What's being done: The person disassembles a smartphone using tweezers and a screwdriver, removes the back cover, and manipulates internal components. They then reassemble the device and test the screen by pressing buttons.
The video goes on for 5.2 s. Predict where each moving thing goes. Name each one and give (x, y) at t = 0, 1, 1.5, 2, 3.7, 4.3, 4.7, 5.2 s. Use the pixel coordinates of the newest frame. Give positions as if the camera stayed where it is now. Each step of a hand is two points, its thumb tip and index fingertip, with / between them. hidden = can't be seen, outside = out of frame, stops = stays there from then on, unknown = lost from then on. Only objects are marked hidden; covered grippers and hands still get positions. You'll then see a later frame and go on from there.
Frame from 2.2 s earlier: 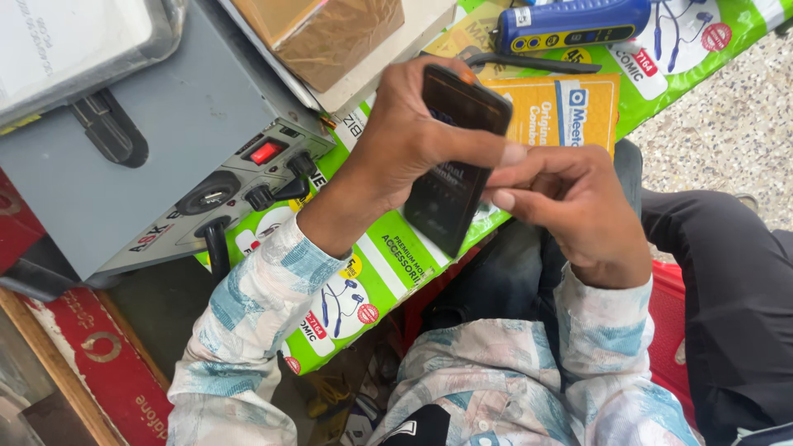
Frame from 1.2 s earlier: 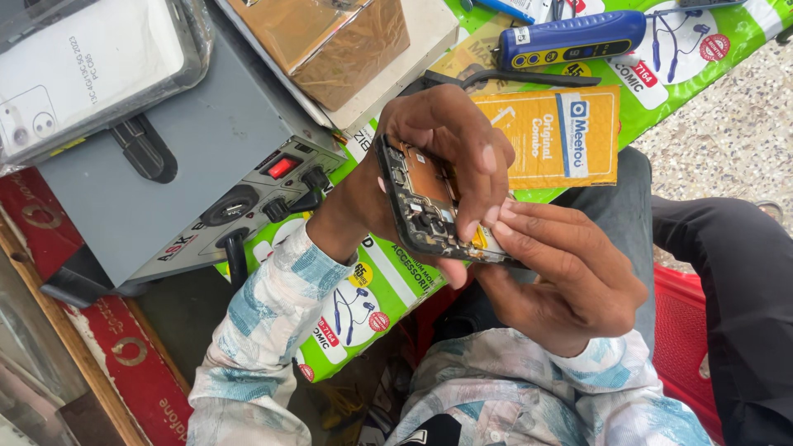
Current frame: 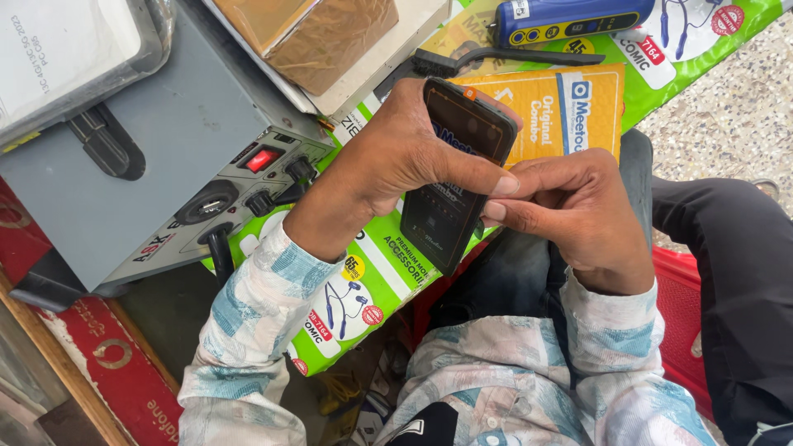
black smartphone with exposed back: (456, 176) (453, 173) (453, 173) (453, 168) (416, 124) (414, 118) (408, 121) (421, 125)
left hand: (503, 187)/(508, 124) (503, 177)/(502, 114) (508, 165)/(501, 113) (507, 162)/(499, 116) (462, 99)/(442, 71) (465, 88)/(443, 61) (457, 91)/(436, 60) (456, 97)/(403, 55)
right hand: (498, 216)/(496, 193) (499, 203)/(495, 184) (499, 195)/(493, 179) (502, 189)/(496, 178) outside outside outside (606, 107)/(625, 99)

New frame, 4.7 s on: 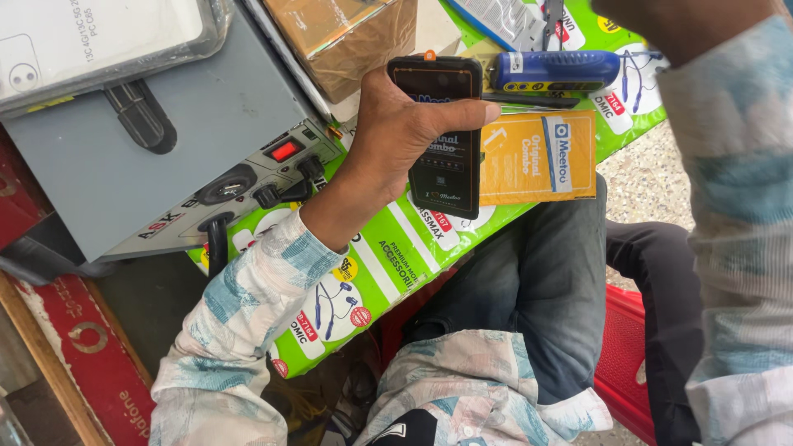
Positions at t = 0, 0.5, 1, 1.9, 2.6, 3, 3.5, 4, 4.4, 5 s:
black smartphone with exposed back: (440, 136) (453, 140) (461, 137) (460, 136) (460, 135) (458, 136) (458, 135) (458, 135) (462, 140) (490, 171)
thin blue screwdriver: hidden (642, 142) (584, 167) (579, 167) (579, 166) (574, 165) (574, 164) (573, 164) (577, 169) (631, 239)
left hand: (488, 114)/(468, 88) (488, 118)/(442, 81) (493, 118)/(447, 83) (499, 119)/(454, 88) (499, 115)/(457, 87) (499, 116)/(457, 87) (499, 114)/(460, 85) (499, 115)/(460, 84) (500, 122)/(459, 92) (527, 189)/(469, 130)
right hand: (592, 26)/(607, 15) (599, 141)/(611, 137) (545, 152)/(561, 149) (542, 151)/(556, 150) (538, 148)/(553, 152) (538, 148)/(553, 148) (536, 145)/(553, 146) (538, 146)/(553, 146) (547, 151)/(557, 151) (582, 223)/(601, 216)

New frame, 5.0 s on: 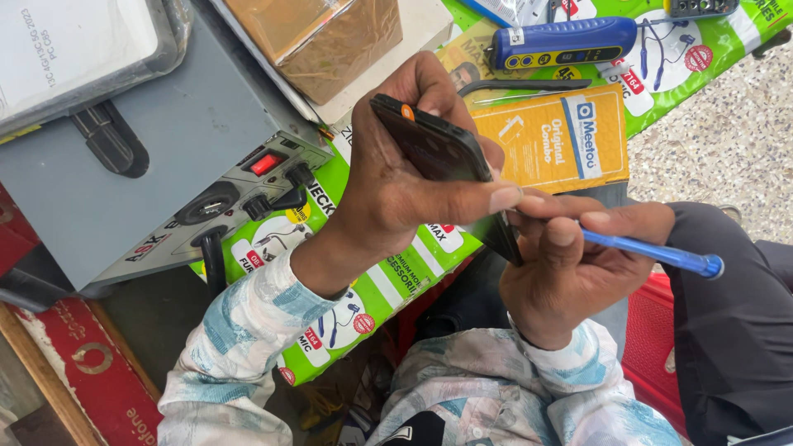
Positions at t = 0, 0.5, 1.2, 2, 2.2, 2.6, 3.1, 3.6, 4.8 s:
black smartphone with exposed back: (456, 177) (455, 184) (455, 185) (451, 174) (446, 168) (460, 205) (470, 239) (472, 252) (472, 170)
thin blue screwdriver: (626, 244) (629, 261) (628, 262) (598, 235) (589, 213) (652, 296) (678, 386) (621, 382) (650, 230)
left hand: (497, 196)/(431, 130) (501, 215)/(432, 142) (508, 217)/(433, 143) (505, 167)/(444, 132) (500, 152)/(439, 124) (484, 256)/(476, 134) (478, 320)/(527, 144) (489, 342)/(535, 188) (522, 191)/(508, 123)
right hand: (568, 228)/(593, 215) (572, 248)/(606, 236) (579, 251)/(604, 241) (555, 202)/(574, 214) (556, 191)/(567, 196) (595, 273)/(623, 258) (589, 353)/(629, 340) (581, 406)/(592, 349) (581, 212)/(607, 206)

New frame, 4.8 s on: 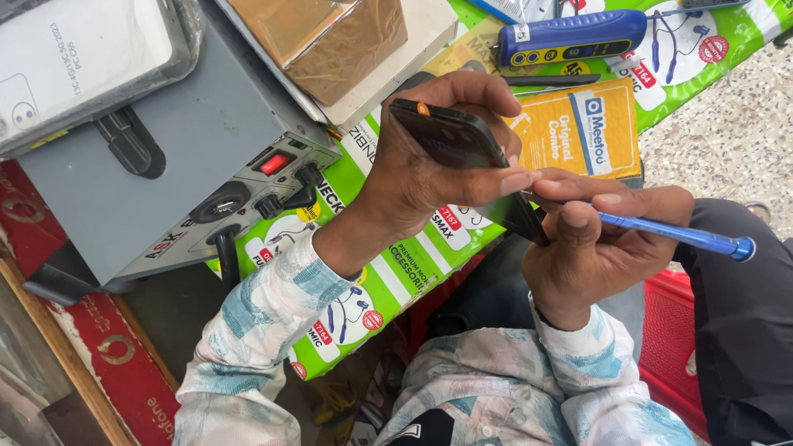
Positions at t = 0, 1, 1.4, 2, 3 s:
black smartphone with exposed back: (471, 167) (460, 153) (458, 149) (396, 167) (397, 172)
thin blue screwdriver: (644, 225) (609, 177) (594, 166) (600, 144) (467, 80)
left hand: (518, 187)/(506, 119) (506, 145)/(487, 105) (504, 131)/(485, 101) (405, 196)/(406, 70) (346, 98)/(442, 42)
right hand: (581, 208)/(612, 202) (574, 162)/(578, 165) (565, 151)/(567, 156) (566, 139)/(561, 105) (494, 203)/(494, 169)

